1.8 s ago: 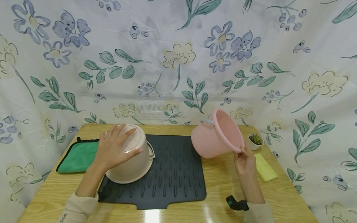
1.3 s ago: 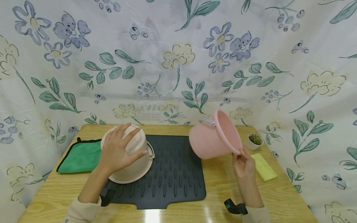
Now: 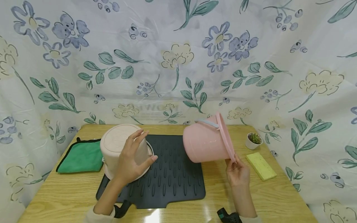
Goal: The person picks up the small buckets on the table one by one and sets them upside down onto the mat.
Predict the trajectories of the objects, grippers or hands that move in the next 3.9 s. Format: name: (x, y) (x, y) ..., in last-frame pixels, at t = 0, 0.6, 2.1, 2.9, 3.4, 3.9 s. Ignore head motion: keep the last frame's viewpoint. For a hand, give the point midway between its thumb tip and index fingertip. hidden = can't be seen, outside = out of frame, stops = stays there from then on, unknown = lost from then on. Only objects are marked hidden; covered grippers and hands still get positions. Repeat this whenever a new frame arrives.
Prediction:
small pink bucket: (209, 140) (205, 141) (200, 146) (195, 149) (192, 151) (189, 151)
left hand: (148, 144) (155, 148) (157, 145) (160, 143) (159, 141) (156, 141)
right hand: (232, 153) (227, 155) (220, 162) (216, 167) (214, 169) (210, 171)

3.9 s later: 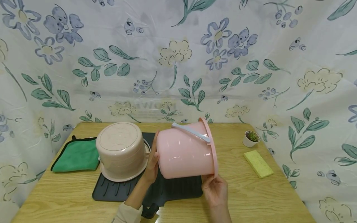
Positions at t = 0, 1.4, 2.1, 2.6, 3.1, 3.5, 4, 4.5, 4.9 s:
small pink bucket: (187, 151) (184, 151) (182, 150) (182, 149) (180, 149) (179, 149) (176, 150) (173, 150) (172, 150)
left hand: (154, 140) (155, 143) (155, 142) (158, 142) (160, 144) (161, 144) (164, 142) stops
right hand: (208, 170) (204, 171) (207, 162) (209, 160) stops

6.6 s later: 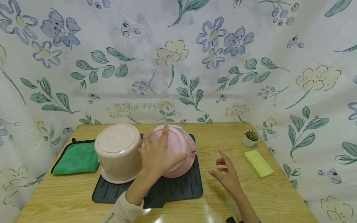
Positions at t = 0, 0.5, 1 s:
left hand: (173, 139) (180, 136) unknown

